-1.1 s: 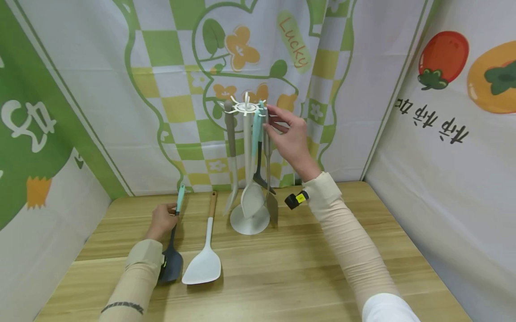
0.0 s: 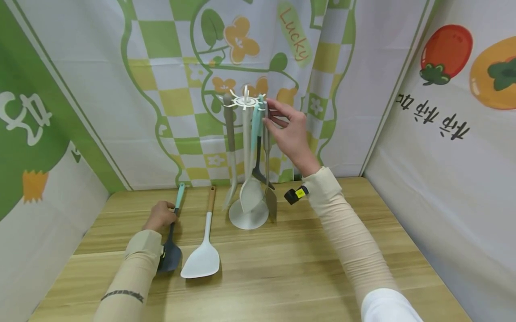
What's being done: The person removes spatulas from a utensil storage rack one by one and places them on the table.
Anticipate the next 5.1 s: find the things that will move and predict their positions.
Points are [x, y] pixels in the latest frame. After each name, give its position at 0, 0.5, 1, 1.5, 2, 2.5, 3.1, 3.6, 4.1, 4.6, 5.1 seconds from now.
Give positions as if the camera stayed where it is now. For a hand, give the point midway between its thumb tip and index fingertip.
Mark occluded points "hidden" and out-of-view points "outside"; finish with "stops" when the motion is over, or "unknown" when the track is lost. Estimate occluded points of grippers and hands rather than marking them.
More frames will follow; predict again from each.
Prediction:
dark spatula with teal handle: [171, 235] [171, 235] [170, 235] [170, 232] [171, 216] stops
left hand: [170, 212] [172, 214] [171, 214] [171, 208] [178, 192] [199, 168] [224, 154] [228, 153] [226, 154] [225, 152] [228, 150]

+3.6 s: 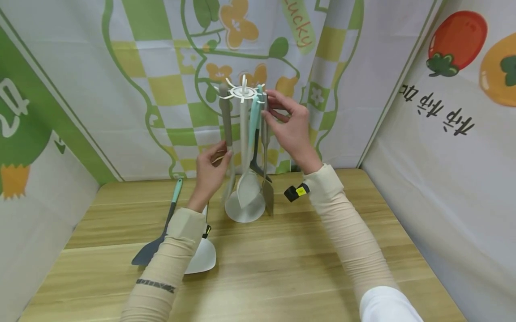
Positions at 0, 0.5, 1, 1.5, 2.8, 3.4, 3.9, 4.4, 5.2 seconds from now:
pale green spatula with gray handle: [229, 150] [227, 150] [227, 150] [229, 151] [208, 153] [201, 156] [193, 159] [187, 162] [172, 170]
left hand: [224, 147] [222, 148] [221, 146] [223, 144] [204, 143] [196, 146] [188, 149] [182, 151] [168, 157]

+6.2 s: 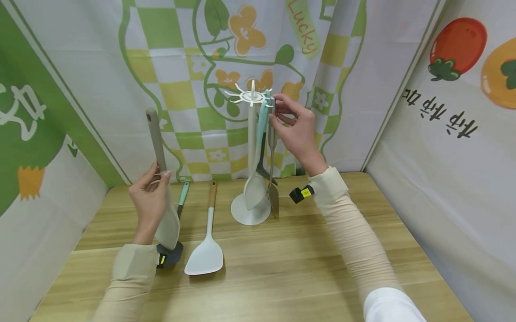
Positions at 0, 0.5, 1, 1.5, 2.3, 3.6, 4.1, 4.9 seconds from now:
pale green spatula with gray handle: [164, 179] [154, 182] [145, 186] [138, 186] [125, 196] [131, 206] [129, 211] [130, 216]
left hand: [159, 165] [150, 168] [139, 171] [133, 171] [123, 179] [130, 190] [130, 196] [133, 200]

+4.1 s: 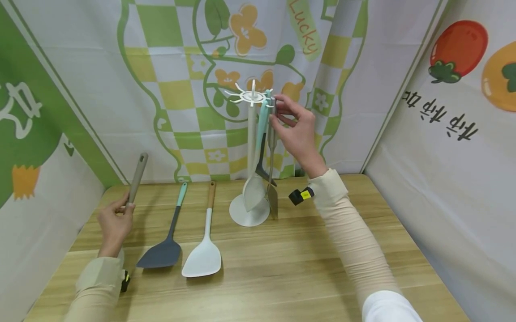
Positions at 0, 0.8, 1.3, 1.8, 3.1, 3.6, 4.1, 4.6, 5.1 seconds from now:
pale green spatula with gray handle: [126, 212] [127, 217] [127, 219] [127, 223] [130, 227] [131, 227] [127, 235] [120, 247] [120, 247]
left hand: [128, 197] [130, 201] [129, 202] [131, 209] [131, 214] [129, 217] unknown
right hand: [265, 109] [265, 108] [266, 108] [266, 108] [265, 109] [265, 112] [265, 111] [269, 109] [264, 130]

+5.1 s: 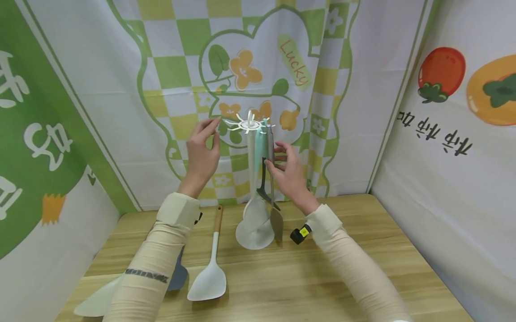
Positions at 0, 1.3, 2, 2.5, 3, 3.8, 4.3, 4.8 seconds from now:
stainless steel spatula: [272, 188] [270, 185] [271, 185] [276, 185] [279, 187] [289, 192] [293, 199] [298, 204]
left hand: [215, 126] [229, 127] [231, 126] stops
right hand: [263, 151] [257, 156] [257, 153] [263, 153] [266, 153] [275, 157] [279, 161] [282, 165]

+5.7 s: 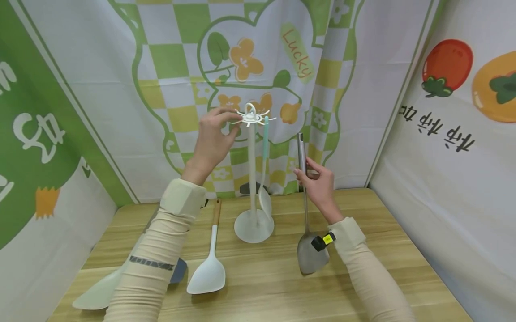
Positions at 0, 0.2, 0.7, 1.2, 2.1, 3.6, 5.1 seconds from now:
stainless steel spatula: [306, 205] [307, 207] [306, 212] [307, 217] [306, 223] [308, 231] [306, 234]
right hand: [291, 163] [292, 164] [293, 168] [292, 171] [291, 176] [292, 185] [290, 193]

